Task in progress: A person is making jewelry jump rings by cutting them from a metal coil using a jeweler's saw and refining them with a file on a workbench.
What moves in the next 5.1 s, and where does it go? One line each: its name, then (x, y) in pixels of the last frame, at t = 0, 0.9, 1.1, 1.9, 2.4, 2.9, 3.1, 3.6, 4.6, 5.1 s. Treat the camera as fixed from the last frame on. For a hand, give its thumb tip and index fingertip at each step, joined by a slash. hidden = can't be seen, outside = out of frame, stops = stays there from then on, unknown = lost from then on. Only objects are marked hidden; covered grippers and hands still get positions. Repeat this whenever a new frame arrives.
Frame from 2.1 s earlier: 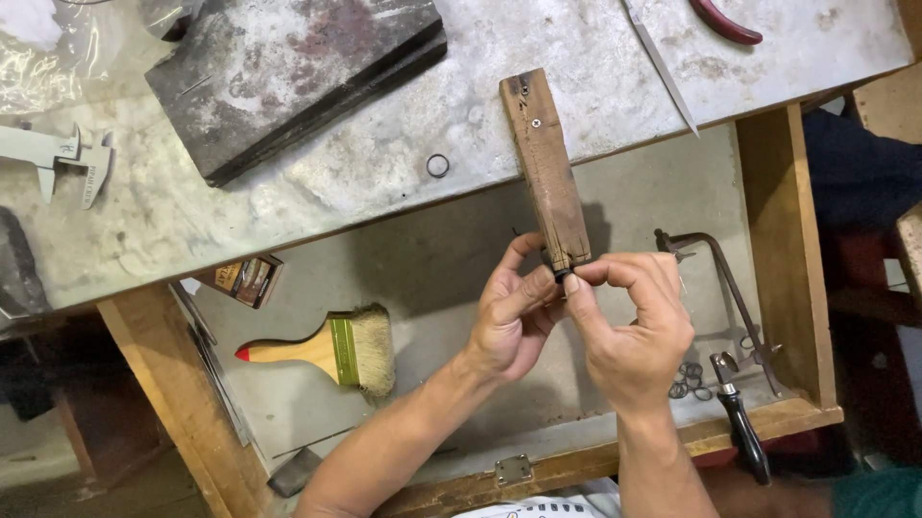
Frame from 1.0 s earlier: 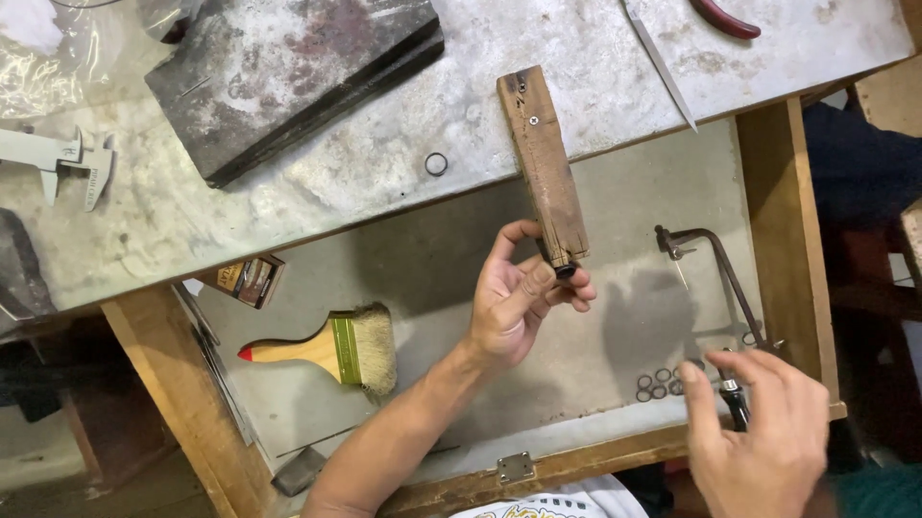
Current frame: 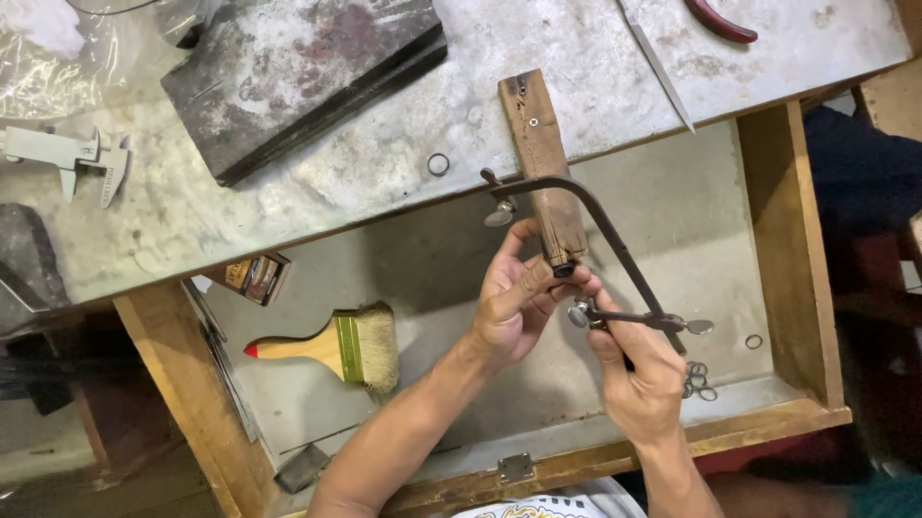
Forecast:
jeweler's saw with black handle: (624, 256) (595, 284) (584, 287) (583, 296) (588, 299) (595, 313) (585, 274) (592, 309) (585, 283) (587, 291)
right hand: (593, 335)/(605, 298) (574, 362)/(585, 330) (575, 370)/(580, 335) (577, 375)/(584, 343) (581, 384)/(589, 352) (583, 397)/(591, 360) (571, 360)/(585, 320) (577, 392)/(596, 352) (570, 357)/(585, 323) (574, 376)/(579, 344)

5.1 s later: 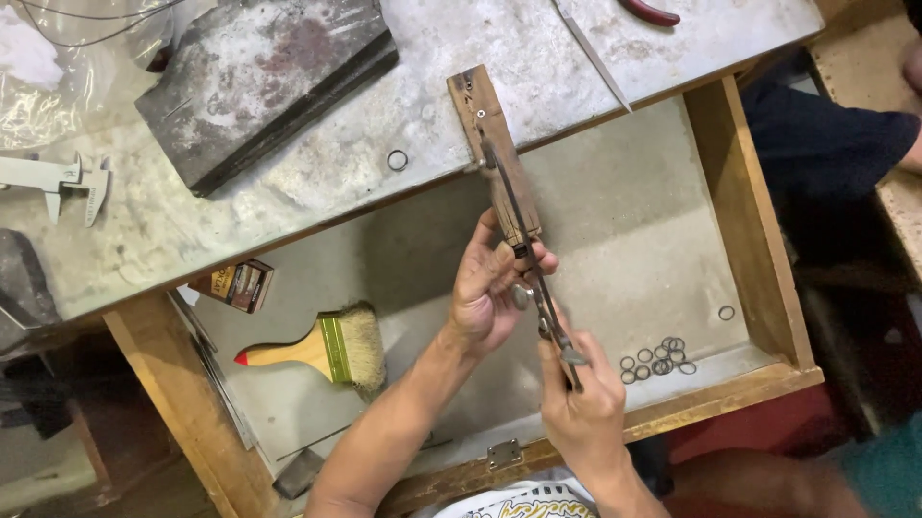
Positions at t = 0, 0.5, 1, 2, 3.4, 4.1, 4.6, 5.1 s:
jeweler's saw with black handle: (534, 265) (542, 289) (548, 309) (591, 337) (776, 301) (706, 296) (701, 303) (701, 303)
dark metal wire coil: (520, 250) (521, 251) (522, 255) (522, 252) (522, 252) (522, 252) (536, 266) (563, 338)
small dark metal ring: (398, 160) (398, 160) (398, 160) (398, 160) (398, 160) (401, 162) (463, 231) (539, 315)
small dark metal ring: hidden hidden hidden (554, 322) (648, 364) hidden hidden hidden
left hand: (510, 250)/(508, 218) (510, 251)/(509, 214) (514, 260)/(503, 223) (539, 320)/(545, 325) (652, 384)/(645, 362) (427, 197)/(389, 162) (454, 242)/(448, 237) (533, 347)/(525, 331)
right hand: (541, 353)/(545, 322) (549, 371)/(562, 333) (558, 389)/(572, 349) (573, 414)/(584, 383) (672, 407)/(694, 377) (679, 352)/(717, 340) (517, 274)/(535, 257) (580, 348)/(581, 327)

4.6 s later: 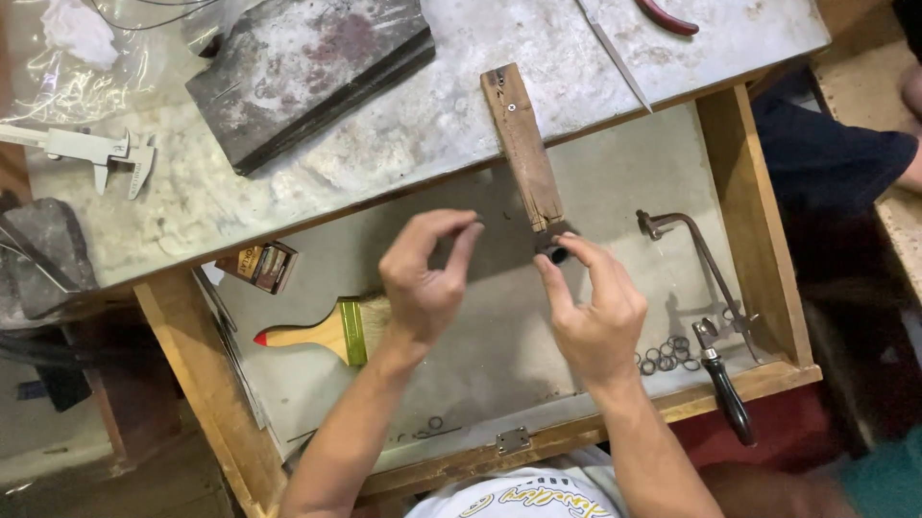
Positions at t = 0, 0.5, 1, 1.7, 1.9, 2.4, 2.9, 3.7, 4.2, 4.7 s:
dark metal wire coil: (558, 252) (583, 316) (604, 339) (608, 347) (608, 347) (608, 348) (608, 348) (604, 349) (601, 347) (592, 347)
small dark metal ring: (491, 214) (562, 293) (567, 325) hidden hidden hidden hidden hidden hidden hidden
left hand: (481, 226)/(477, 220) (558, 319)/(551, 304) (564, 346)/(563, 330) (567, 351)/(567, 338) (566, 351)/(569, 338) (566, 352)/(566, 340) (564, 351)/(564, 341) (564, 354)/(564, 342) (561, 352)/(561, 343) (557, 349)/(558, 345)
right hand: (539, 258)/(557, 243) (599, 324)/(599, 308) (581, 345)/(590, 311) (588, 355)/(601, 330) (588, 356)/(601, 332) (586, 356)/(600, 334) (584, 357)/(595, 333) (582, 354)/(591, 331) stops

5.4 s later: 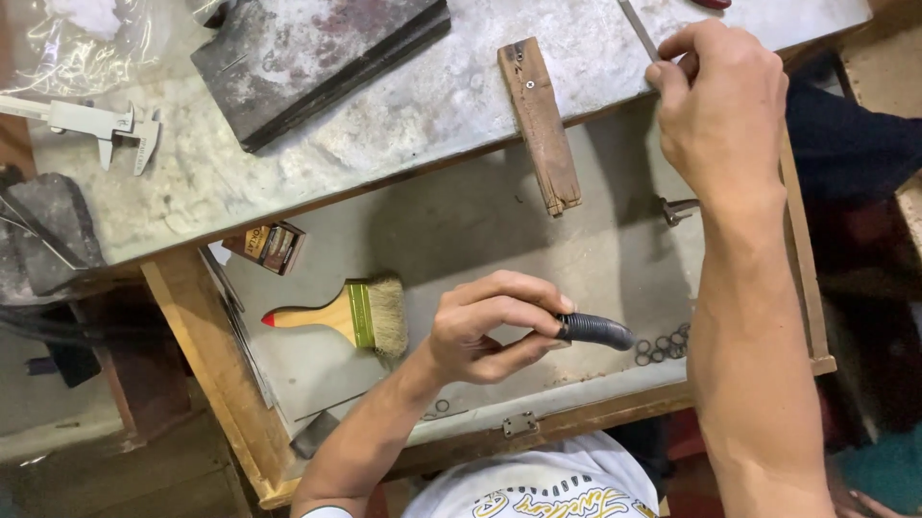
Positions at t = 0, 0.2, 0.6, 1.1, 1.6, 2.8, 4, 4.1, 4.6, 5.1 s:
dark metal wire coil: (595, 329) (598, 332) (600, 342) (600, 323) (611, 318) (607, 315) (611, 315) (608, 315) (603, 313) (614, 331)
slim metal file: (638, 29) (644, 44) (801, 102) (728, 436) (663, 458) (652, 445) (657, 442) (658, 443) (714, 438) (663, 70)
left hand: (561, 336)/(559, 328) (560, 337)/(557, 328) (558, 346)/(558, 341) (570, 333)/(561, 320) (574, 327)/(569, 315) (576, 327)/(567, 314) (575, 328)/(568, 316) (572, 326)/(568, 317) (574, 324)/(566, 312) (581, 333)/(573, 323)
right hand: (661, 66)/(666, 61) (669, 98)/(673, 94) (739, 189)/(749, 186) (658, 373)/(660, 374) (593, 370)/(607, 358) (593, 352)/(603, 355) (599, 353)/(600, 354) (597, 347)/(599, 349) (654, 358)/(665, 359) (689, 135)/(702, 147)

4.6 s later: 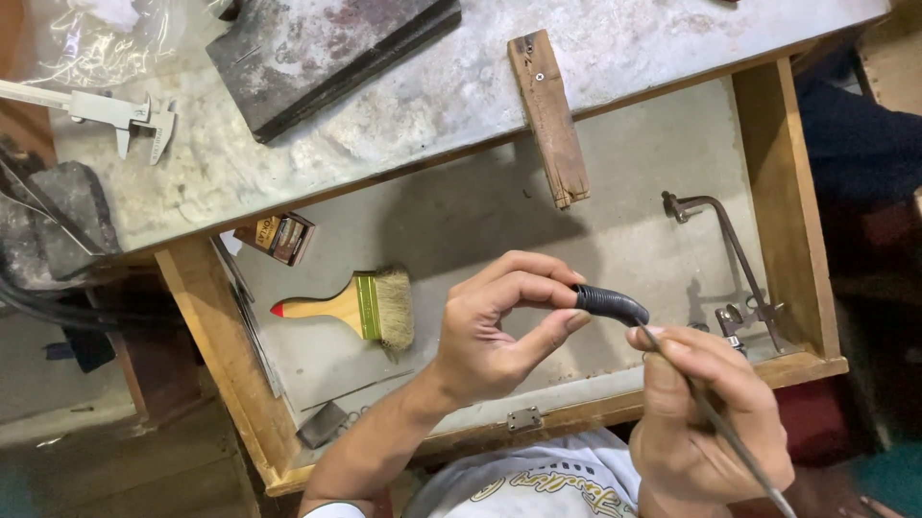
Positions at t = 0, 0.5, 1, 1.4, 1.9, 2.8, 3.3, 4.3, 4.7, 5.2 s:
dark metal wire coil: (611, 304) (622, 321) (589, 341) (574, 363) (572, 380) (578, 352) (579, 345) (577, 261) (567, 227) (566, 220)
slim metal file: (722, 426) (669, 61) (724, 29) stops
left hand: (582, 314)/(574, 302) (589, 323)/(581, 313) (561, 327)/(563, 316) (549, 357)/(556, 344) (544, 366)/(557, 360) (558, 342)/(561, 333) (557, 335)/(566, 327) (565, 254)/(568, 248) (555, 221)/(550, 198) (562, 220)/(565, 183)
right hand: (662, 350)/(673, 351) (703, 127)/(716, 141) (639, 236)/(640, 220) (571, 377)/(595, 349) (566, 395)/(594, 367) (577, 353)/(597, 337) (580, 347)/(592, 328) (583, 268)/(588, 227) (569, 237)/(582, 235) (559, 229)/(583, 215)

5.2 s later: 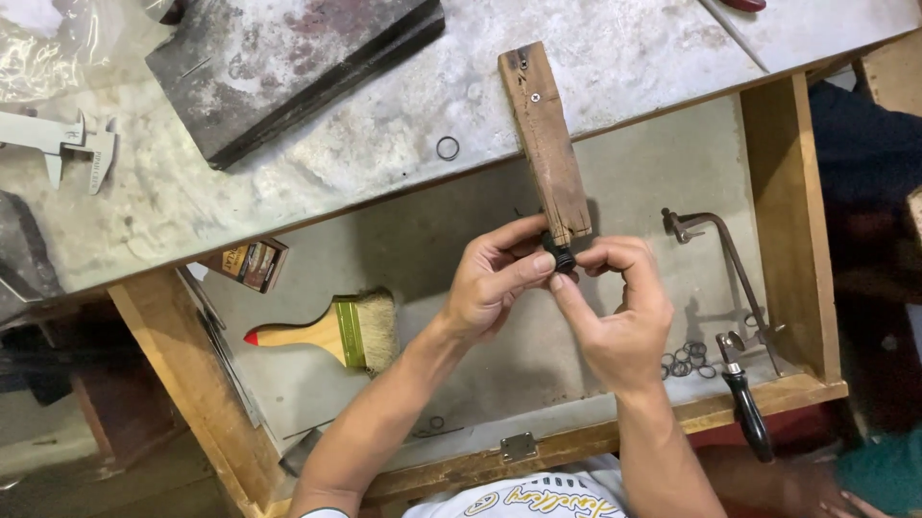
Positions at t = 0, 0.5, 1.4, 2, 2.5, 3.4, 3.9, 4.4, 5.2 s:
jeweler's saw with black handle: (745, 286) (745, 286) (745, 286) (745, 286) (795, 290) (590, 271) (609, 270) (573, 274) (572, 262)
right hand: (555, 268)/(582, 254) (561, 258)/(582, 254) (562, 249)/(587, 242) (703, 380)/(754, 368) (689, 396)/(692, 370) (582, 337)/(588, 302) (590, 333)/(597, 301) (576, 352)/(593, 316) (580, 353)/(596, 313)

